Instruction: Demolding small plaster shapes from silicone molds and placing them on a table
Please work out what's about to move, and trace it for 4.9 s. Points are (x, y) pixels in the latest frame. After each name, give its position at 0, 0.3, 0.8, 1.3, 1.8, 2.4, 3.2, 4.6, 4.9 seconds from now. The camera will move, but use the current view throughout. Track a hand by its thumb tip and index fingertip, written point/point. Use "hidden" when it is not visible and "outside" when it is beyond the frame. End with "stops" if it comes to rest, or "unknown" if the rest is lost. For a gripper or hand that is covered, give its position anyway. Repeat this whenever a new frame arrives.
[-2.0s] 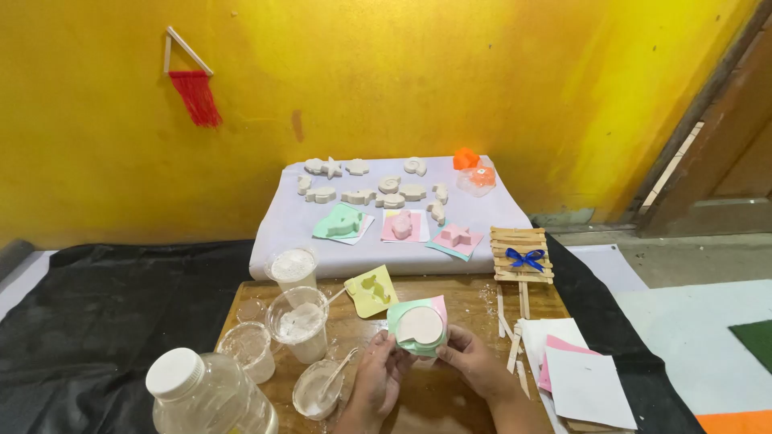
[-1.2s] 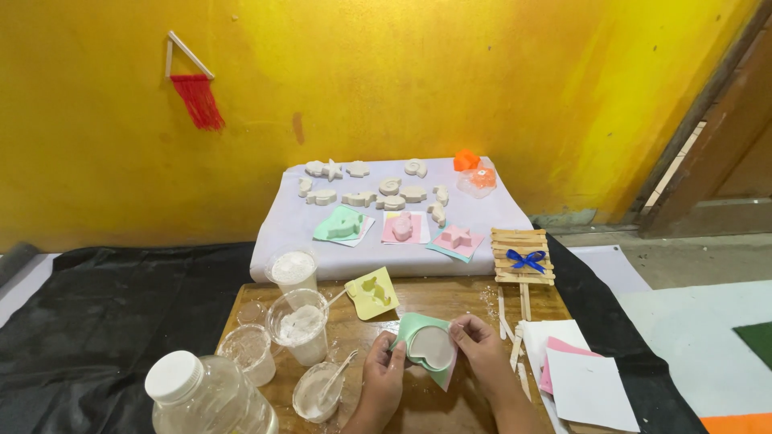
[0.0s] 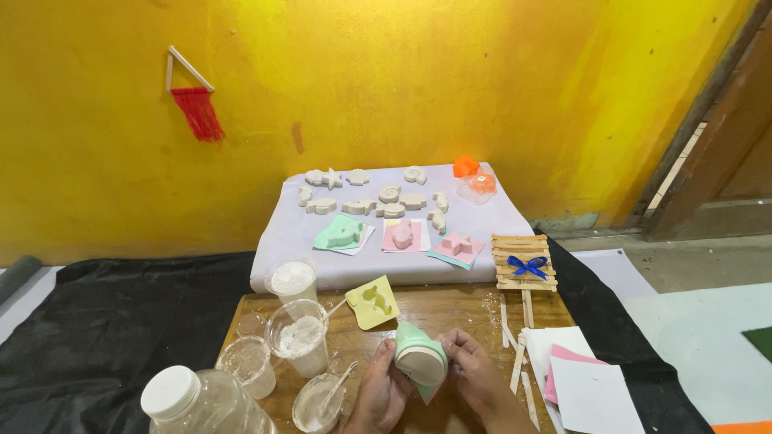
green and pink spiral shell mold: (420, 353) (424, 350) (431, 332) (411, 338) (418, 347) (422, 351) (416, 349) (444, 351) (434, 348)
plaster spiral shell: (422, 364) (426, 362) (430, 345) (425, 352) (420, 360) (420, 376) (423, 376) (440, 388) (432, 379)
left hand: (392, 341)/(399, 341) (395, 340)/(404, 339) (413, 350)/(425, 328) (414, 353)/(418, 332) (425, 361)/(424, 341) (415, 356)/(425, 342) (417, 363)/(420, 344) (436, 392)/(442, 366) (432, 384)/(430, 355)
right hand: (443, 339)/(450, 352) (447, 335)/(453, 348) (450, 342)/(448, 344) (429, 354)/(430, 359) (438, 349)/(437, 350) (439, 349)/(440, 349) (435, 362)/(433, 356) (464, 337)/(459, 344) (439, 360)/(446, 359)

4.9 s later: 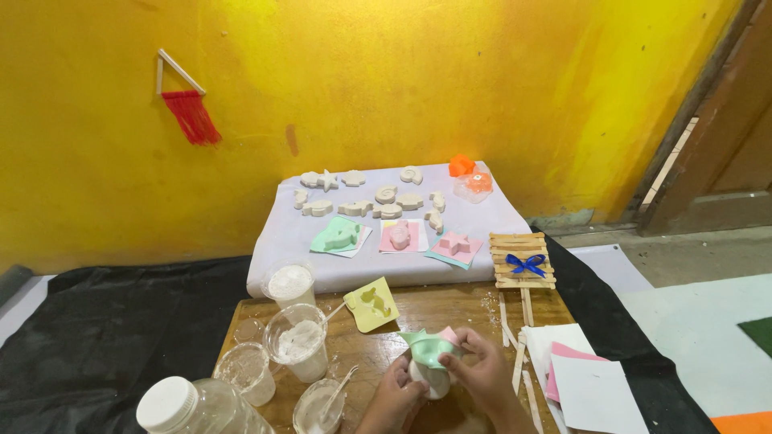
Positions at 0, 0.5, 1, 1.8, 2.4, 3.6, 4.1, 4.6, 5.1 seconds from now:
green and pink spiral shell mold: (432, 347) (441, 347) (468, 334) (451, 350) (448, 337) (446, 334) (458, 339) (457, 337) (458, 329)
plaster spiral shell: (431, 379) (434, 383) (432, 373) (414, 360) stops
left hand: (431, 383)/(429, 354) (433, 389)/(429, 346) (430, 386)/(427, 342) (403, 367)/(416, 331) (401, 365)/(409, 330) (402, 367)/(411, 333) (401, 367)/(411, 332) (396, 363)/(403, 333) (398, 361)/(411, 337)
right hand: (438, 359)/(444, 358) (437, 354)/(442, 353) (467, 334)/(466, 331) (448, 336)/(459, 336) (454, 337)/(453, 327) (449, 348)/(452, 325) (454, 333)/(464, 325) (464, 331)/(466, 319) (473, 321)/(469, 316)

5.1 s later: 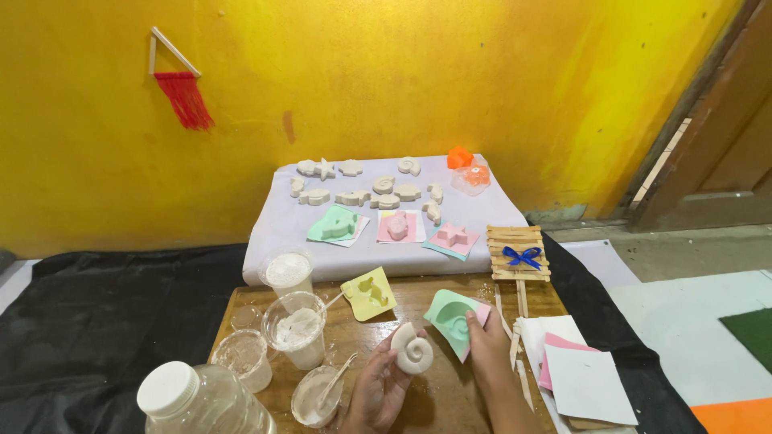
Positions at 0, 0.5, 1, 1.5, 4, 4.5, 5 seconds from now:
green and pink spiral shell mold: (456, 321) (465, 322) (465, 322) (465, 322) (465, 322) (465, 322) (451, 336)
plaster spiral shell: (411, 350) (413, 350) (423, 360) (428, 349) (448, 211) stops
left hand: (396, 351)/(408, 328) (398, 348)/(398, 323) (408, 352)/(393, 319) (399, 364)/(386, 323) unknown
right hand: (471, 313)/(466, 307) (454, 330)/(432, 322) (455, 328)/(415, 336) (450, 336)/(424, 331) (468, 204)/(465, 206) (467, 192)/(470, 188) (451, 316)/(425, 294)

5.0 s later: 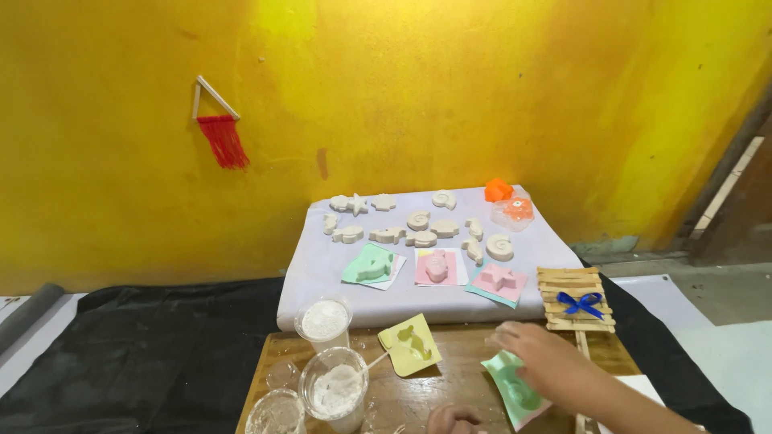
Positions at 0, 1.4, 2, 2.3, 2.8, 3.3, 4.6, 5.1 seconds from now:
green and pink spiral shell mold: (516, 389) (509, 353) stops
yellow silicone mold: (410, 345) (442, 356) (424, 356) stops
left hand: (476, 429)/outside (465, 421)/(476, 432) (487, 427)/outside (481, 427)/(469, 421) (475, 411)/(472, 395) (470, 415)/(471, 400) (465, 414)/(476, 422) (460, 414)/(473, 417)
right hand: (522, 372)/(489, 343) (463, 373)/(457, 366) (475, 330)/(468, 315) (398, 292)/(397, 278) (376, 254)/(400, 236) (375, 272)/(399, 241) (432, 253)/(456, 251) (434, 267)/(461, 260)

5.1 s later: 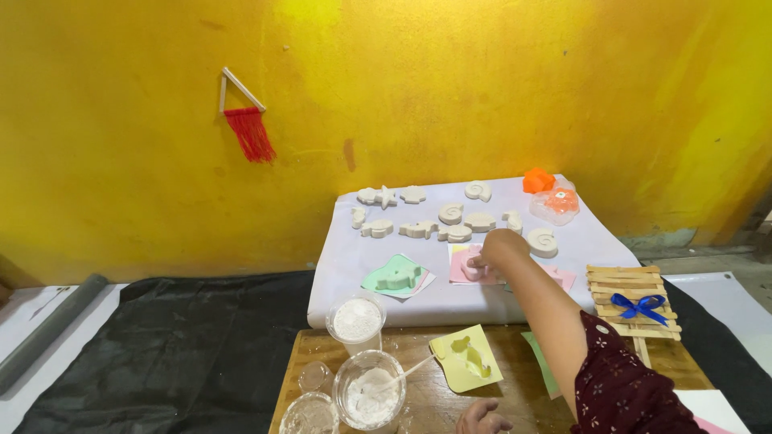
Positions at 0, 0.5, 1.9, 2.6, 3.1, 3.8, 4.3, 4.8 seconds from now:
pink and yellow mold with plaster fish: (470, 265) (472, 266) hidden (492, 404) (487, 408) (493, 406) (507, 422) (502, 423)
white square card: hidden hidden (490, 404) (629, 387) outside outside stops
left hand: (499, 420)/(512, 423) (500, 424)/(513, 431) (444, 396)/(492, 387) (481, 419)/(479, 394) (475, 416)/(469, 397) (474, 404)/(470, 392) (470, 398)/(487, 412) (469, 399)/(491, 411)
right hand: (466, 266)/(493, 259) (466, 268)/(492, 265) (498, 424)/(493, 408) (678, 415)/(652, 402) outside (544, 412)/(529, 385) (530, 399)/(534, 408) (529, 400)/(527, 409)

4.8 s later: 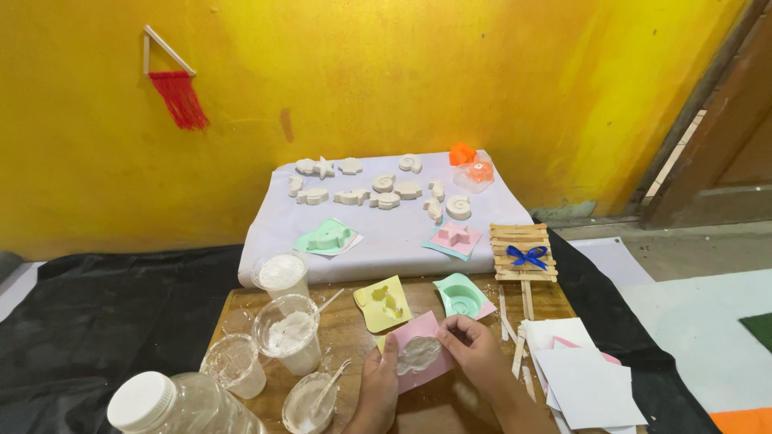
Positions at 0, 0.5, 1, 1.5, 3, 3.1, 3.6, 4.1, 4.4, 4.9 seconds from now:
pink and yellow mold with plaster fish: (416, 352) (413, 336) (413, 320) (408, 320) (409, 322) (410, 324) (412, 325) stops
left hand: (392, 336)/(411, 346) (389, 334)/(402, 334) (387, 308)/(381, 318) (385, 309)/(397, 311) (390, 314)/(404, 315) (388, 313)/(402, 317) (385, 312)/(399, 327) (389, 312)/(404, 319) stops
right hand: (439, 332)/(437, 339) (438, 329)/(439, 340) (441, 315)/(440, 328) (434, 314)/(444, 322) (432, 319)/(440, 327) (430, 321)/(438, 328) (433, 313)/(435, 327) (438, 316)/(441, 324) stops

